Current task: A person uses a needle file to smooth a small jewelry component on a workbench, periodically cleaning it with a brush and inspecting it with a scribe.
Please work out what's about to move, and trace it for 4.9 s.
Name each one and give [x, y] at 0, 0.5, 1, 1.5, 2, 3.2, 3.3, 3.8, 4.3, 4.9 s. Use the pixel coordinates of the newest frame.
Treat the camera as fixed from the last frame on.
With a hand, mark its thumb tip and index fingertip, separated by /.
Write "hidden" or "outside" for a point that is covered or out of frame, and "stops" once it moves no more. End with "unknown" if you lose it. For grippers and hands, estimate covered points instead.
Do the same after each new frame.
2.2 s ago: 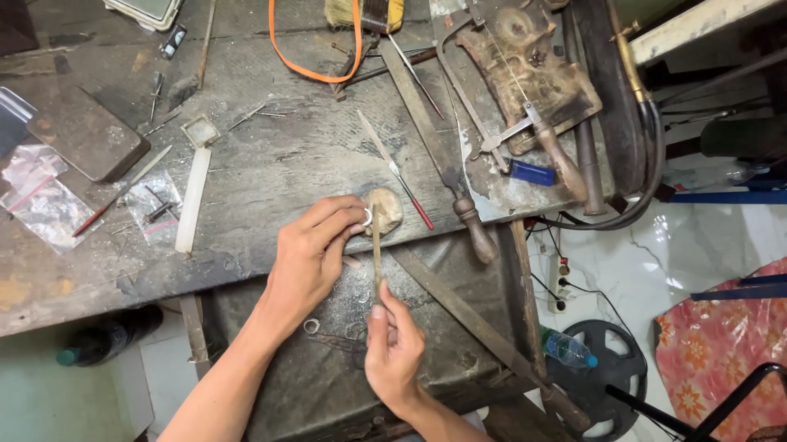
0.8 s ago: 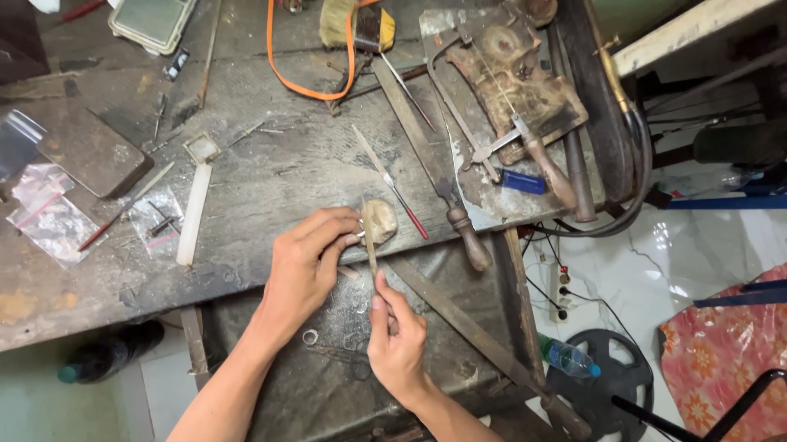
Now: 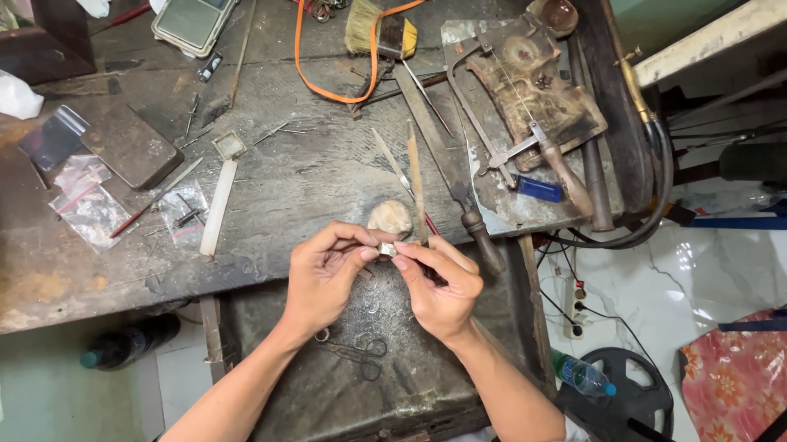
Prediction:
small silver ring: [386, 249] [393, 248] [388, 251] [394, 250] [380, 236] stops
slim metal hand file: [417, 188] [411, 188] [426, 201] [428, 205] [406, 233] [383, 227] [384, 234] [387, 251] [392, 268] [385, 234]
left hand: [375, 247]/[374, 241] [387, 251]/[389, 239] [389, 252]/[388, 241] [391, 252]/[390, 236] [374, 241]/[374, 235] [371, 237]/[368, 246] [371, 237]/[366, 246] [364, 237]/[369, 246] stops
right hand: [395, 253]/[395, 247] [391, 256]/[397, 253] [393, 255]/[394, 252] [402, 249]/[403, 245] [411, 284]/[418, 251] [395, 282]/[390, 250] [393, 291]/[391, 259] [398, 311]/[397, 279] [400, 326]/[403, 294] [394, 286]/[391, 251]

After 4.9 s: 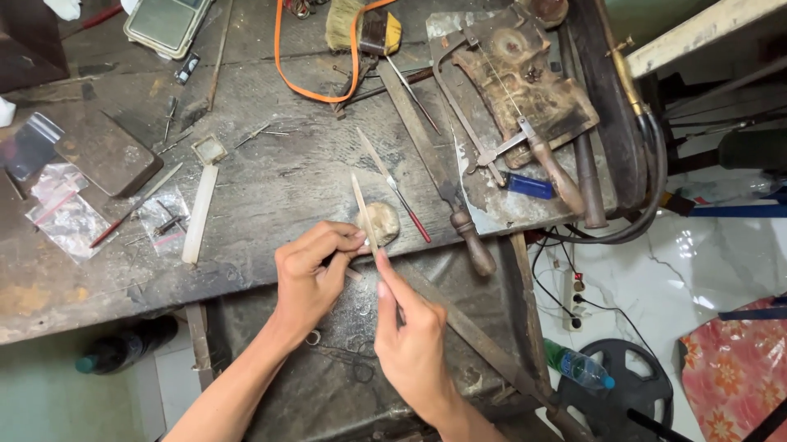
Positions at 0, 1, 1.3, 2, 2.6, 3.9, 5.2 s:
slim metal hand file: [371, 236] [376, 243] [379, 261] [385, 267] [378, 264] [374, 236] [379, 254]
right hand: [382, 289]/[378, 254] [385, 294]/[384, 260] [391, 317]/[388, 284] [397, 324]/[393, 290] [391, 323]/[388, 290] [381, 289]/[381, 259] [389, 309]/[388, 275]

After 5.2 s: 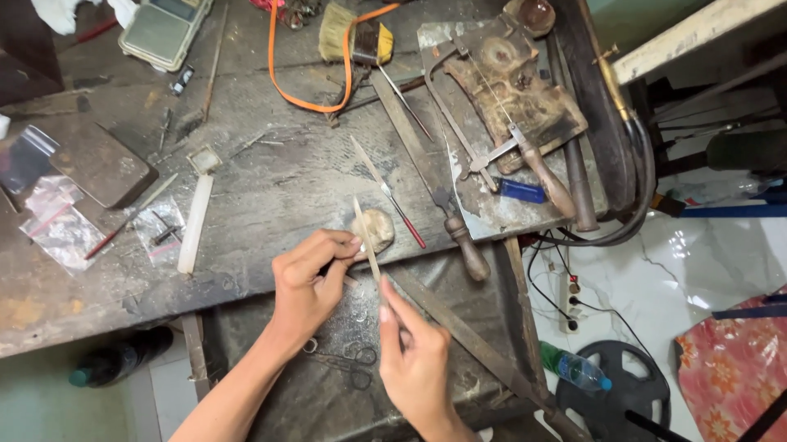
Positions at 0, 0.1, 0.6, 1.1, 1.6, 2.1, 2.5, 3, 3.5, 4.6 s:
slim metal hand file: [373, 259] [371, 242] [371, 260] [373, 250] [372, 247] [371, 241] [371, 258] [370, 252] [373, 242] [385, 259]
right hand: [383, 314]/[382, 280] [381, 292]/[377, 259] [382, 313]/[380, 279] [383, 301]/[382, 266] [380, 300]/[380, 265] [381, 292]/[380, 261] [381, 310]/[380, 277] [380, 305]/[379, 273] [382, 292]/[379, 261] [392, 316]/[394, 281]

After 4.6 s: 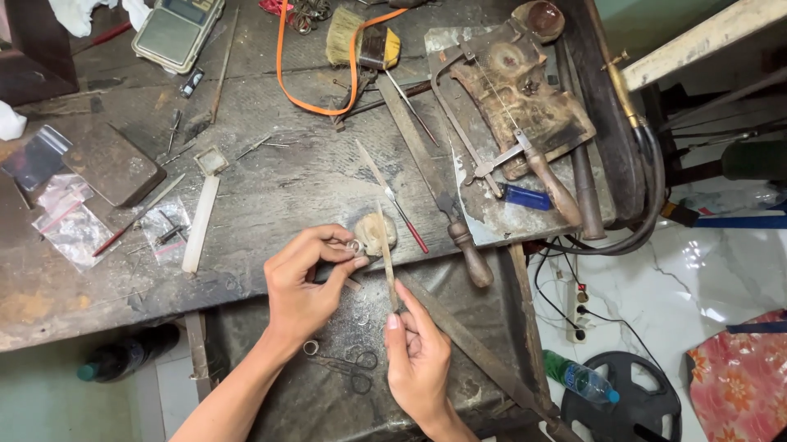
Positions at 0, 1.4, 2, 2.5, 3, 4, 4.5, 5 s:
slim metal hand file: [387, 263] [367, 286] [368, 236] [365, 226] [367, 237] [368, 277] stops
left hand: [362, 253]/[347, 263] [350, 244]/[357, 248] [344, 244]/[356, 247] [342, 245]/[356, 246] [345, 244]/[358, 241] [342, 246]/[354, 246] [350, 243]/[356, 246] [348, 242]/[358, 244]
right hand: [392, 320]/[396, 284] [361, 340]/[368, 306] [363, 289]/[371, 253] [363, 284]/[372, 247] [364, 297]/[372, 260] [363, 330]/[372, 294] [364, 333]/[371, 300] [372, 323]/[373, 293]

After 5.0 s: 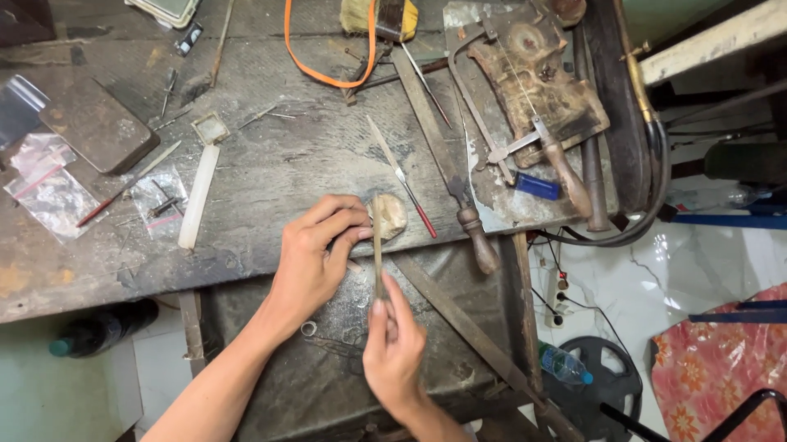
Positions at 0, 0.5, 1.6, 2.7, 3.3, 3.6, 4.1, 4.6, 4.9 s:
slim metal hand file: [378, 257] [379, 251] [379, 238] [375, 274] [377, 239] [367, 280] [370, 274] [375, 255] [386, 214]
left hand: [361, 223]/[370, 226] [362, 225]/[372, 228] [362, 223]/[368, 226] [370, 227]/[370, 225] [364, 225]/[370, 228] [365, 225]/[369, 228] [366, 225]/[370, 226] [366, 225]/[370, 226] [363, 225]/[374, 205]
right hand: [378, 307]/[380, 277] [377, 298]/[382, 268] [383, 292]/[383, 256] [369, 331]/[377, 296] [366, 296]/[379, 260] [355, 332]/[367, 297] [361, 324]/[369, 289] [369, 311]/[377, 277] [389, 276]/[393, 235]

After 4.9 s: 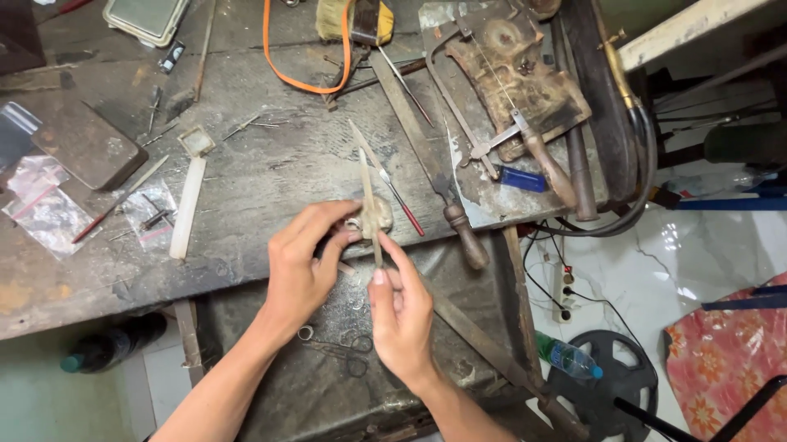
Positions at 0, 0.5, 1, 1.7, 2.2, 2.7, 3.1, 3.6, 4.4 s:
slim metal hand file: [371, 215] [373, 258] [367, 240] [366, 244] [365, 256] [369, 263] [369, 261] [369, 259] [368, 253]
left hand: [348, 227]/[358, 206] [357, 231]/[352, 233] [351, 227]/[356, 232] [350, 229]/[357, 228] stops
right hand: [377, 275]/[380, 235] [379, 307]/[380, 272] [366, 292]/[371, 256] [364, 295]/[369, 261] [364, 306]/[370, 272] [369, 309]/[372, 280] [373, 304]/[376, 277] [373, 299]/[377, 271] [374, 293]/[375, 267]

